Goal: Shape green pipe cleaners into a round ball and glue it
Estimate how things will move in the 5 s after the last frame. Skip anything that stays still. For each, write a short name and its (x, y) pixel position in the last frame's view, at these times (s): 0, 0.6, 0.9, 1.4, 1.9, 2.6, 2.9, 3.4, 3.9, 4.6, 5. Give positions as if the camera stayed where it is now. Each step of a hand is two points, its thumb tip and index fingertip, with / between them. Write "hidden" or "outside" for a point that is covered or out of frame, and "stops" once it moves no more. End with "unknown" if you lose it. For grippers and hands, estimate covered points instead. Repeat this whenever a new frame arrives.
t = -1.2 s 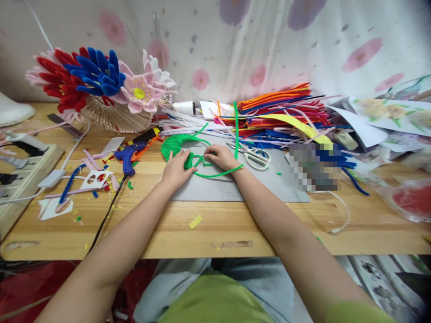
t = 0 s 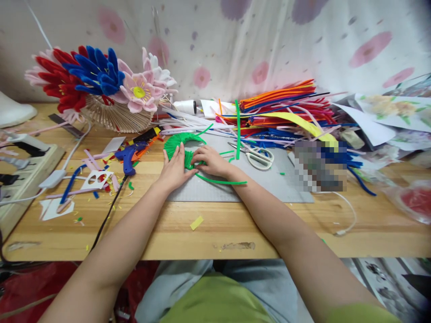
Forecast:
left hand: (197, 170)/(186, 143) (197, 170)/(189, 145) (195, 165)/(192, 147) (195, 167)/(196, 154) (192, 168)/(197, 150) (194, 163)/(198, 152) (194, 163)/(198, 153) (194, 163)/(199, 154) (194, 164)/(199, 153) (195, 169)/(192, 170) (191, 170)/(191, 172)
right hand: (195, 167)/(191, 166) (196, 167)/(196, 170) (197, 169)/(197, 171) (205, 161)/(204, 159) (204, 153)/(203, 154) (205, 152)/(203, 154) (207, 148)/(204, 147) (206, 155)/(206, 155) (203, 152)/(205, 155) (201, 156)/(202, 157) (205, 161)/(202, 160)

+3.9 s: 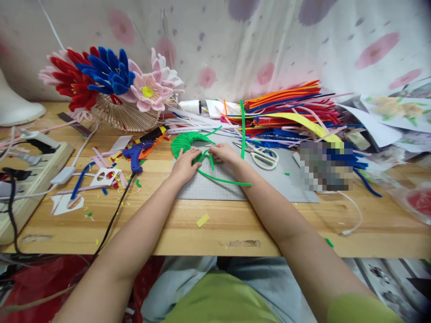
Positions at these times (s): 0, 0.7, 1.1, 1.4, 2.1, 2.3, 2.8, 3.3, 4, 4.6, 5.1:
left hand: (200, 163)/(205, 152) (200, 168)/(197, 169) (197, 168)/(196, 170) (193, 169)/(192, 171) (192, 171)/(191, 172) (191, 171)/(191, 172) (191, 171)/(191, 173) (191, 172)/(191, 174) (198, 156)/(197, 158) (202, 159)/(205, 151) (206, 160)/(209, 156)
right hand: (208, 150)/(211, 154) (207, 155)/(208, 156) (211, 159)/(208, 158) (207, 161)/(208, 162) (209, 161)/(205, 160) (208, 159)/(205, 161) (208, 158)/(205, 159) (204, 156)/(204, 161) (203, 155)/(205, 150) (210, 154)/(208, 147) (214, 157)/(213, 149)

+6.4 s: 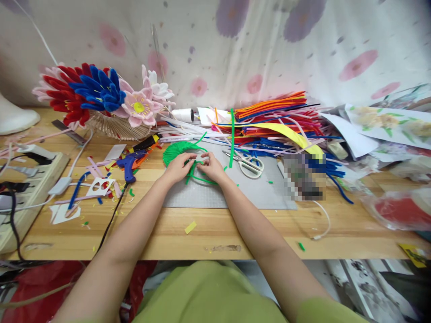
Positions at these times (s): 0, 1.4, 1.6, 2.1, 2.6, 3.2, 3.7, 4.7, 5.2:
green pipe cleaner fan: (176, 152) (174, 153) (173, 153) (173, 153) (173, 153) (175, 152) (179, 150) (207, 149) (207, 145)
left hand: (193, 162)/(198, 157) (189, 171)/(196, 157) (185, 164)/(193, 157) (189, 174)/(196, 163) (191, 178)/(195, 159) (189, 164)/(185, 175) (191, 161)/(193, 160) (199, 163)/(197, 166) (196, 157)/(195, 162)
right hand: (197, 165)/(200, 158) (190, 174)/(190, 173) (193, 170)/(192, 171) (193, 172)/(193, 173) (194, 168)/(194, 168) (200, 161)/(200, 163) (209, 150)/(208, 155) (207, 158)/(210, 153) (204, 162)/(207, 150)

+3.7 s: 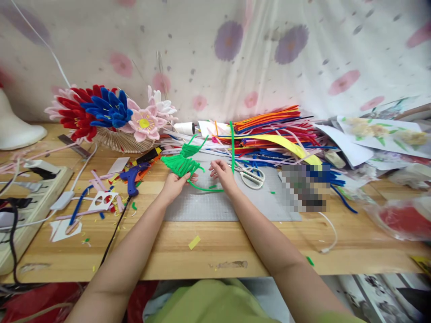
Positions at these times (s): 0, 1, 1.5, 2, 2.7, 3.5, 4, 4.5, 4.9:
green pipe cleaner fan: (182, 162) (209, 162) (209, 157) (210, 156) (208, 159) stops
left hand: (194, 174)/(195, 173) (201, 176)/(199, 178) (198, 169)/(197, 174) (199, 167)/(197, 172) (200, 170)/(198, 173) (188, 167)/(189, 173) (187, 167)/(186, 175) (187, 174)/(189, 173) (186, 172)/(189, 170)
right hand: (211, 162)/(210, 166) (210, 170)/(211, 165) (207, 174)/(209, 162) (206, 172)/(210, 161) (205, 171)/(207, 162) (201, 175)/(206, 171) (202, 177)/(204, 176) stops

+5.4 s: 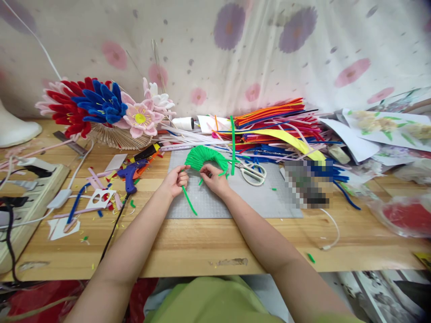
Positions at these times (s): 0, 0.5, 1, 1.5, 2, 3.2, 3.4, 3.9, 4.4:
left hand: (185, 167)/(187, 167) (187, 167)/(193, 168) (192, 167)/(190, 170) (195, 172)/(194, 171) (195, 172)/(196, 170) (191, 173)/(186, 163) (191, 175)/(188, 164) (193, 164)/(193, 172) (197, 173)/(193, 175)
right hand: (202, 174)/(200, 174) (204, 172)/(200, 172) (203, 173)/(202, 170) (200, 171)/(199, 165) (199, 170)/(195, 168) (199, 171)/(198, 171) stops

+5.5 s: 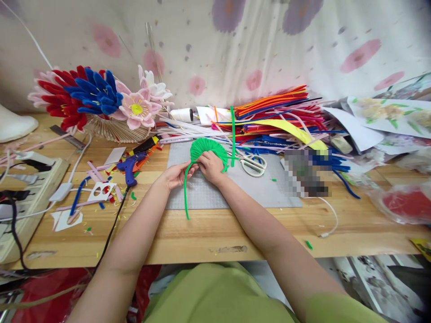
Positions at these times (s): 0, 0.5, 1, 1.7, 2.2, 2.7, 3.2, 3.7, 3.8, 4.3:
green pipe cleaner fan: (207, 148) (208, 148) (208, 148) (208, 147) (207, 148) (204, 149) (188, 147) (184, 146) stops
white scissors: (251, 163) (251, 163) (251, 163) (251, 163) (251, 163) (251, 163) (251, 163) (249, 163) (251, 165) (270, 170)
left hand: (191, 162)/(195, 164) (192, 163)/(193, 162) (194, 163)/(194, 165) (197, 162)/(196, 166) (194, 167)/(193, 171) (196, 161)/(194, 167) (186, 156)/(184, 157) (186, 158)/(182, 162) stops
right hand: (198, 162)/(196, 163) (198, 162)/(197, 164) (200, 163)/(199, 163) (199, 162)/(198, 163) (200, 163)/(198, 165) (199, 164)/(196, 166) (231, 159)/(225, 158) (253, 168)/(251, 163) (256, 170)/(252, 164) (268, 175)/(265, 175)

